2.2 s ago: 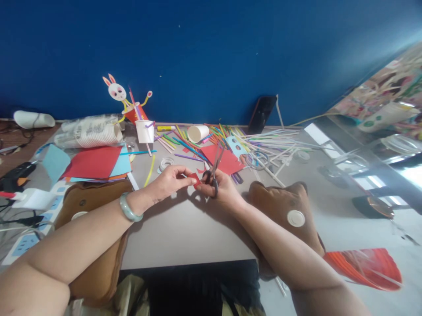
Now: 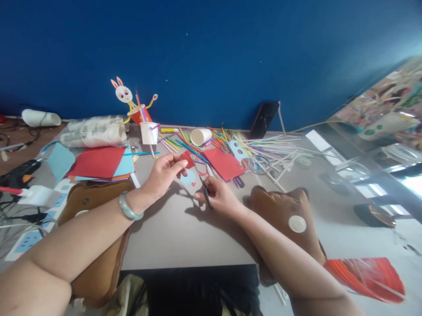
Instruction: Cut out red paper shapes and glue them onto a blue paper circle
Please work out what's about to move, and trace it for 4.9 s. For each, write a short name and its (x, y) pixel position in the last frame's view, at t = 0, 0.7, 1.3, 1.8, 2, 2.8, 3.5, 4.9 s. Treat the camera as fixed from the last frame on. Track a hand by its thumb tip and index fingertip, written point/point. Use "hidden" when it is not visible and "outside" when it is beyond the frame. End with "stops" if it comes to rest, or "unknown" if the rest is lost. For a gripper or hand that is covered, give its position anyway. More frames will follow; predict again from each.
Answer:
dark-handled scissors: (202, 182) (201, 184) (201, 184) (201, 184) (201, 184) (201, 183) (217, 174) (201, 184)
small red paper piece: (187, 160) (190, 164) (190, 163) (190, 164) (190, 164) (189, 169) (196, 179) (191, 169)
left hand: (188, 161)/(185, 166) (191, 163)/(189, 168) (191, 164)/(189, 169) (190, 165)/(189, 169) (189, 165)/(188, 169) (192, 168)/(188, 170) (200, 181)/(195, 184) (192, 170)/(191, 173)
right hand: (193, 195)/(208, 191) (192, 196)/(208, 194) (191, 196)/(207, 196) (191, 195)/(208, 196) (191, 194)/(209, 197) (191, 191)/(207, 199) (198, 187)/(208, 182) (192, 197)/(208, 195)

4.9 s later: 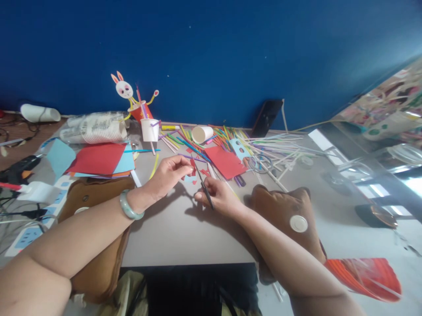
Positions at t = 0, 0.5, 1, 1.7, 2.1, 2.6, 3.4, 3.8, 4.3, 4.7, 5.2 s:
dark-handled scissors: (202, 182) (202, 182) (202, 182) (203, 182) (203, 182) (203, 181) (203, 181) (204, 181) (204, 179) (221, 172) (225, 172)
small red paper piece: (193, 167) (193, 167) (194, 167) (193, 167) (193, 166) (193, 165) (193, 164) (192, 163) (192, 160) (193, 170) (201, 181)
left hand: (193, 168)/(192, 171) (194, 168)/(192, 172) (195, 168)/(192, 172) (195, 168)/(191, 171) (194, 168)/(191, 171) (193, 167)/(190, 170) (192, 167)/(190, 166) (191, 167)/(189, 166) (191, 162)/(188, 163) (193, 172)/(191, 173) (199, 183)/(195, 184)
right hand: (193, 195)/(209, 194) (192, 194)/(208, 193) (192, 194)/(208, 194) (192, 194)/(209, 194) (192, 194)/(209, 195) (192, 194)/(209, 195) (193, 193)/(209, 194) (193, 193)/(209, 194) (195, 192)/(208, 190) (203, 181)/(214, 180) (203, 183)/(214, 178)

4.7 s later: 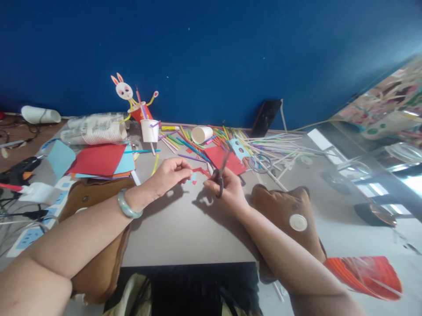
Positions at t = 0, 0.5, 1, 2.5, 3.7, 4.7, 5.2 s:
dark-handled scissors: (220, 172) (224, 172) (226, 171) (202, 182) (203, 181) (203, 182) (208, 181)
small red paper piece: (193, 170) (201, 181) (202, 180) (195, 167) (196, 167) (194, 167) (192, 165)
left hand: (193, 172)/(191, 173) (199, 183)/(195, 184) (199, 182)/(197, 184) (196, 168)/(192, 172) (197, 169)/(191, 172) (194, 170)/(189, 172) (193, 169)/(189, 167)
right hand: (203, 181)/(213, 180) (203, 182)/(213, 178) (205, 181)/(215, 177) (193, 194)/(205, 191) (192, 192)/(207, 193) (193, 193)/(208, 194) (199, 192)/(211, 190)

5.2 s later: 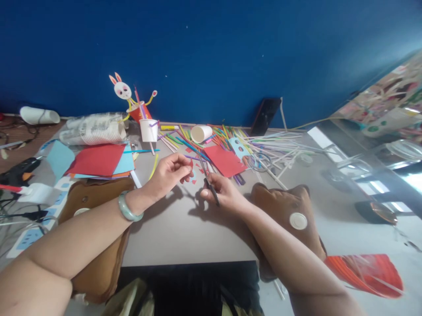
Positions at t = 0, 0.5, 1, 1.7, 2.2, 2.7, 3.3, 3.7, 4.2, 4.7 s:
dark-handled scissors: (207, 180) (207, 178) (206, 178) (214, 171) (225, 176) (223, 178) (229, 173) (230, 172) (229, 173) (226, 170)
small red paper piece: (191, 164) (186, 160) (186, 163) (188, 162) (199, 183) (200, 185) (199, 176) (203, 179) (206, 182) (203, 185)
left hand: (192, 168)/(188, 166) (186, 164)/(183, 163) (183, 166)/(184, 165) (186, 166)/(185, 165) (194, 185)/(194, 186) (196, 188)/(194, 188) (199, 180)/(195, 179) (203, 181)/(202, 178) (205, 185)/(206, 180) (204, 186)/(199, 186)
right hand: (198, 191)/(211, 189) (200, 191)/(219, 188) (200, 188)/(220, 187) (203, 182)/(218, 183) (203, 183)/(212, 179) (202, 182)/(214, 181) (205, 181)/(218, 176) (205, 182)/(217, 175) stops

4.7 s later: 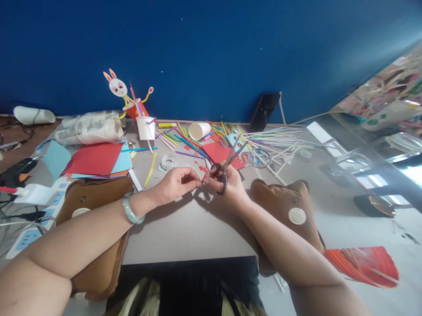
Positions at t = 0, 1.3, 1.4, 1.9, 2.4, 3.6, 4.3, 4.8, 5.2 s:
dark-handled scissors: (224, 167) (199, 178) (199, 178) (199, 178) (199, 178) (215, 170) (220, 168) (221, 167) (210, 175)
small red paper piece: (202, 182) (194, 163) (194, 163) (193, 162) (193, 162) (193, 167) (199, 181) (199, 179) (198, 176)
left hand: (203, 183)/(197, 184) (194, 165)/(192, 169) (194, 165)/(192, 169) (194, 165)/(192, 170) (194, 165)/(192, 169) (193, 169)/(192, 172) (197, 181)/(194, 183) (200, 179)/(196, 180) (198, 175)/(196, 176)
right hand: (203, 180)/(213, 172) (189, 190)/(202, 189) (190, 190)/(202, 188) (189, 189)/(201, 189) (188, 188)/(202, 189) (197, 179)/(207, 175) (200, 177)/(210, 171) (201, 177)/(211, 173) (198, 184)/(210, 178)

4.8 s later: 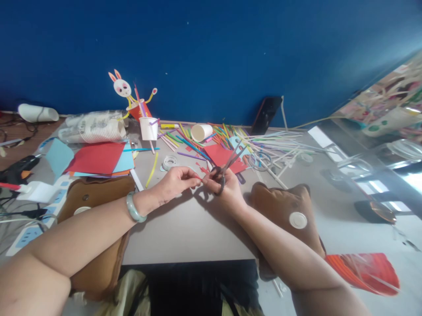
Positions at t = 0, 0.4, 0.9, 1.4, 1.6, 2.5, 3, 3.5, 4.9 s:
dark-handled scissors: (223, 169) (212, 177) (208, 178) (208, 178) (208, 178) (216, 176) (223, 170) (227, 166) (206, 179)
small red paper piece: (201, 181) (200, 178) (194, 172) (194, 173) (194, 173) (199, 175) (203, 179) (204, 181) (195, 166)
left hand: (202, 181)/(197, 182) (199, 177)/(198, 178) (198, 174)/(194, 171) (196, 176)/(194, 174) (196, 176)/(194, 174) (198, 172)/(197, 175) (202, 178)/(198, 181) (204, 185)/(200, 188) (196, 167)/(193, 172)
right hand: (203, 179)/(212, 174) (200, 186)/(212, 180) (204, 191)/(219, 184) (204, 191)/(222, 186) (204, 191)/(222, 186) (205, 183)/(222, 181) (203, 180)/(214, 175) (206, 175)/(216, 173) (195, 187)/(207, 186)

